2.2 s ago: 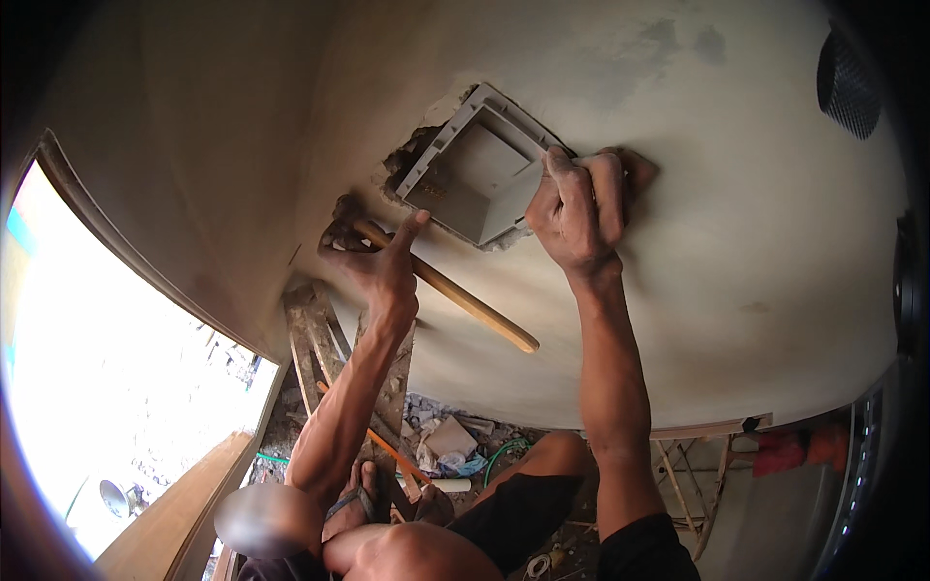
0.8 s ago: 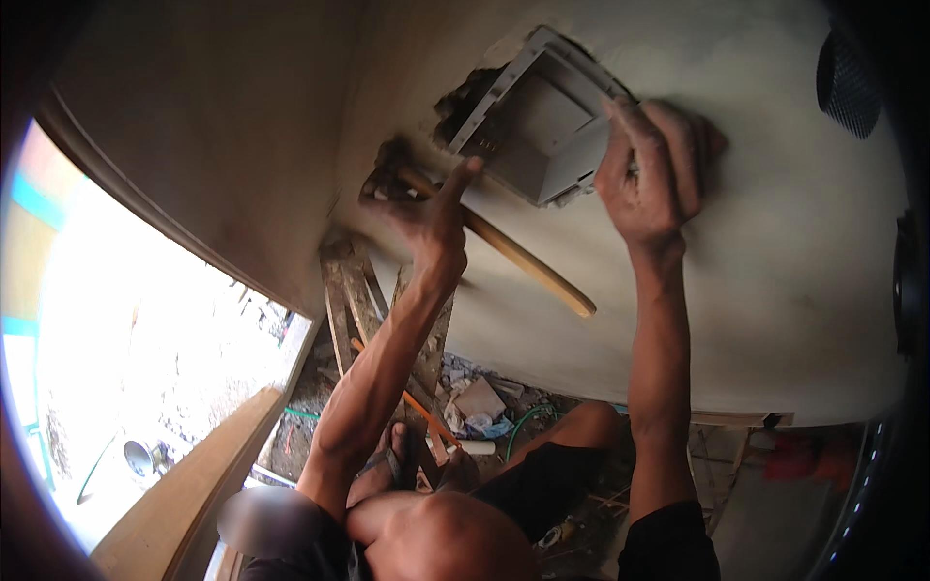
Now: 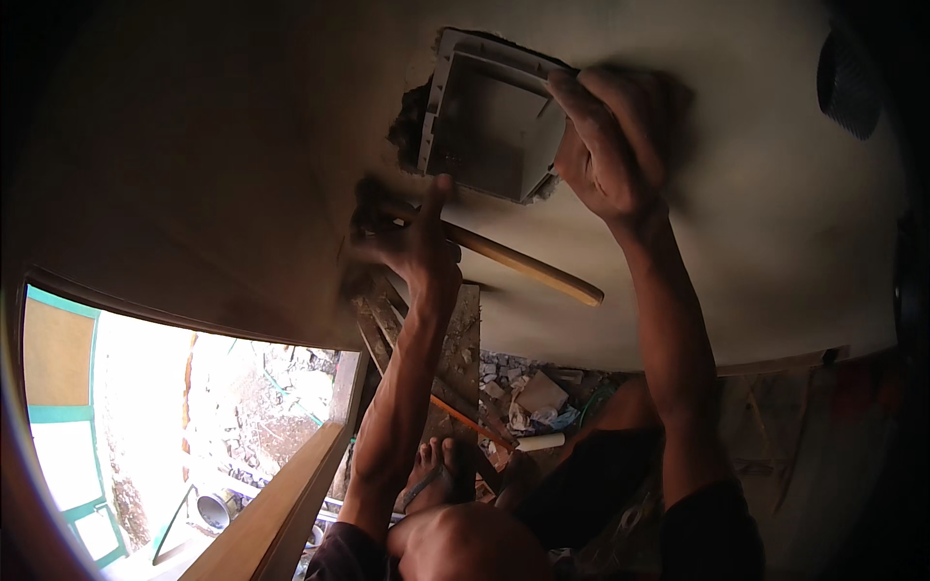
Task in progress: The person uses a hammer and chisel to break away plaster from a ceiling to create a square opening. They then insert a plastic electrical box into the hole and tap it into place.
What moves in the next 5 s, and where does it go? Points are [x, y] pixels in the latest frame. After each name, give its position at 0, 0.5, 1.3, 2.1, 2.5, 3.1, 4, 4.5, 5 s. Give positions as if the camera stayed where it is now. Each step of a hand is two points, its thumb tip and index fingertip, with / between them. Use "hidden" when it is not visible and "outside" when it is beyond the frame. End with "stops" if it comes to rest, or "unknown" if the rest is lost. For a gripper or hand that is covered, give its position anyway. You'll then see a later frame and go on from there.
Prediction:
ball-peen hammer with wooden handle: [472, 243] [468, 244] [445, 332] [435, 368] [433, 374] [434, 369] [423, 366] stops
left hand: [439, 185]/[366, 200] [443, 182]/[368, 200] [412, 267]/[347, 276] [411, 316]/[349, 316] [410, 318]/[349, 321] [412, 316]/[356, 321] [388, 314]/[341, 316] stops
right hand: [580, 117]/[560, 78] [568, 88]/[564, 68] [569, 89]/[573, 65] [554, 125]/[560, 81] [559, 118]/[559, 71] [534, 84]/[556, 75] [542, 84]/[558, 88] [544, 85]/[559, 97] [540, 92]/[556, 85]

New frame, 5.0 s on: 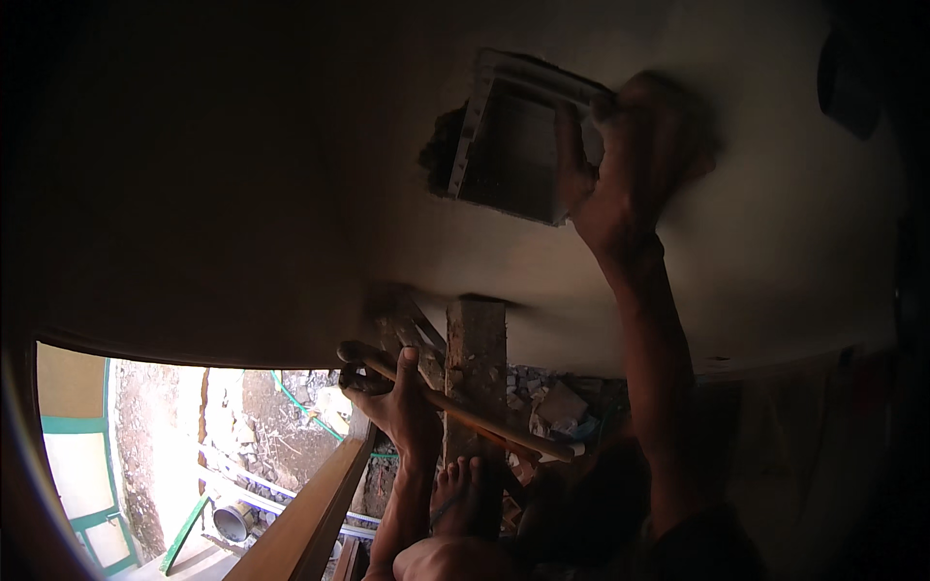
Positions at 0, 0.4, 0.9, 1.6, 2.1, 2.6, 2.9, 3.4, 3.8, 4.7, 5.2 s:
gray plastic electrical box: [523, 139] [511, 148] [511, 148] [561, 181] [552, 193] [530, 201] [550, 183] [549, 187] [538, 192] [556, 159] [553, 161]
ball-peen hammer with wooden handle: [446, 404] [447, 382] [450, 363] [464, 408] [459, 427] [470, 389] [482, 343] [468, 357] [472, 371] [464, 378] [466, 388]
left hand: [409, 353]/[361, 355] [421, 326]/[361, 332] [423, 307]/[350, 317] [434, 360]/[373, 362] [432, 374]/[378, 370] [448, 335]/[372, 343] [465, 289]/[371, 298] [453, 305]/[362, 313] [453, 320]/[377, 328] [430, 322]/[363, 331] [434, 329]/[361, 335]
right hand: [573, 111]/[593, 105] [581, 112]/[606, 111] [578, 106]/[600, 114] [611, 139]/[607, 121] [587, 141]/[595, 132] [590, 135]/[592, 113] [591, 131]/[619, 112] [576, 141]/[590, 120] [581, 150]/[586, 130] [577, 107]/[582, 99] [563, 103]/[579, 104]

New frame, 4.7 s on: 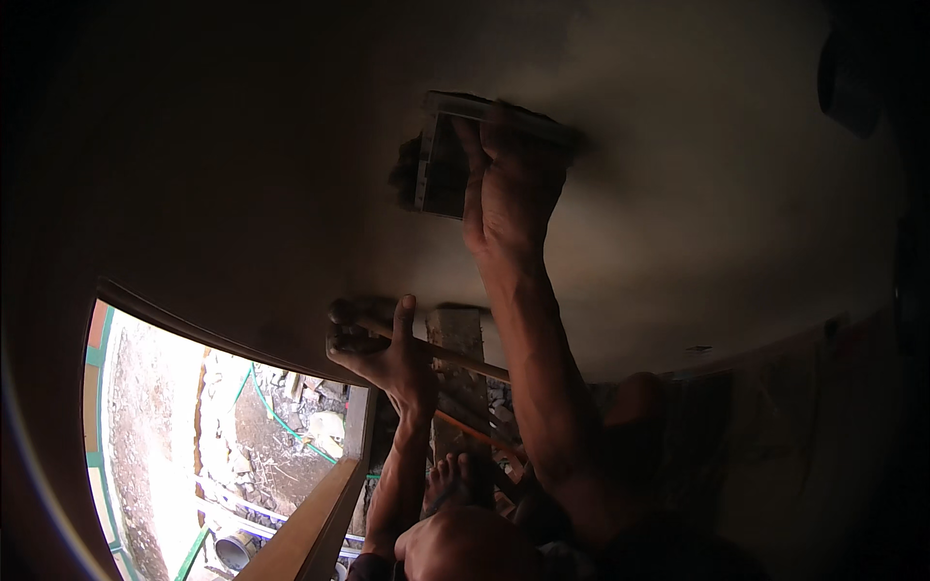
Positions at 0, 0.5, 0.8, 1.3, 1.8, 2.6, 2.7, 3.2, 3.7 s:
gray plastic electrical box: [482, 157] [479, 157] [475, 158] [478, 147] [484, 149] [481, 233] [499, 270] [478, 352] [476, 346]
ball-peen hammer with wooden handle: [436, 352] [439, 361] [438, 362] [439, 358] [446, 366] [426, 405] [427, 415] [432, 432] [438, 432]
left hand: [403, 303]/[348, 317] [407, 309]/[347, 321] [413, 310]/[353, 322] [410, 306]/[349, 319] [412, 314]/[353, 324] [410, 355]/[342, 355] [407, 369]/[340, 367] [414, 383]/[358, 379] [417, 381]/[362, 376]
right hand: [492, 116]/[496, 110] [482, 115]/[493, 114] [475, 120]/[488, 109] [475, 113]/[493, 90] [482, 115]/[494, 103] [548, 226]/[510, 214] [544, 272]/[511, 255] [504, 338]/[488, 329] [449, 352]/[457, 357]

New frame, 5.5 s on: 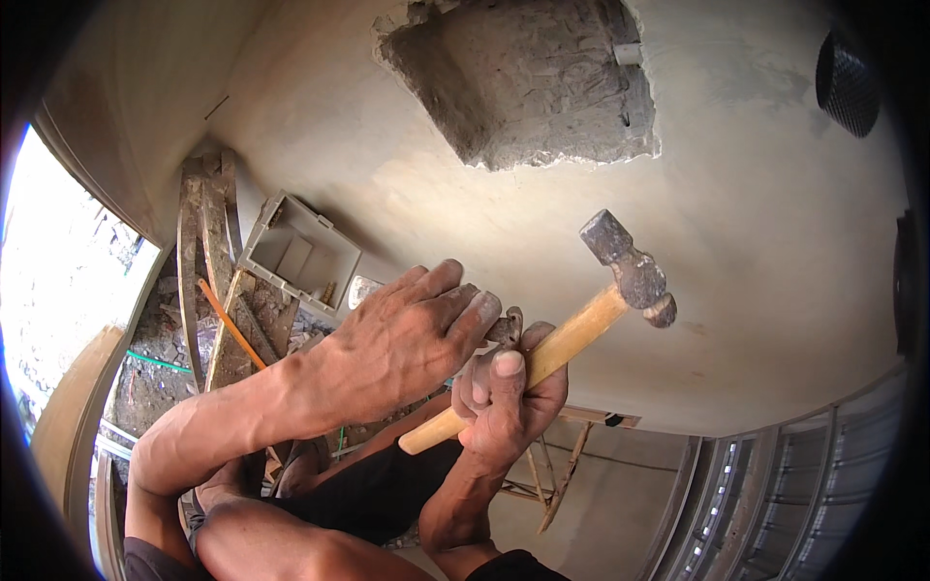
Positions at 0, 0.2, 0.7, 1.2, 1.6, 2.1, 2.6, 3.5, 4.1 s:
ball-peen hammer with wooden handle: [567, 340] [559, 339] [563, 354] [602, 397] [576, 400] [546, 400] [466, 367] [480, 398] [498, 375]
steel chisel: [436, 311] [438, 294] [519, 273] [594, 215] [601, 206] [602, 204] [604, 207] [591, 180] [552, 112]
left hand: [451, 349]/[480, 303] [462, 341]/[505, 295] [538, 232]/[532, 253] [623, 177]/[624, 193] [627, 163]/[637, 187] [630, 159]/[640, 187] [630, 159]/[639, 185] [617, 134]/[627, 168] [587, 43]/[613, 90]
right hand: [514, 347]/[519, 327] [502, 355]/[515, 329] [510, 357]/[534, 331] [588, 403]/[566, 371] [557, 404]/[542, 380] [521, 398]/[516, 383] [461, 341]/[482, 361] [472, 346]/[491, 363] [463, 365]/[471, 344]

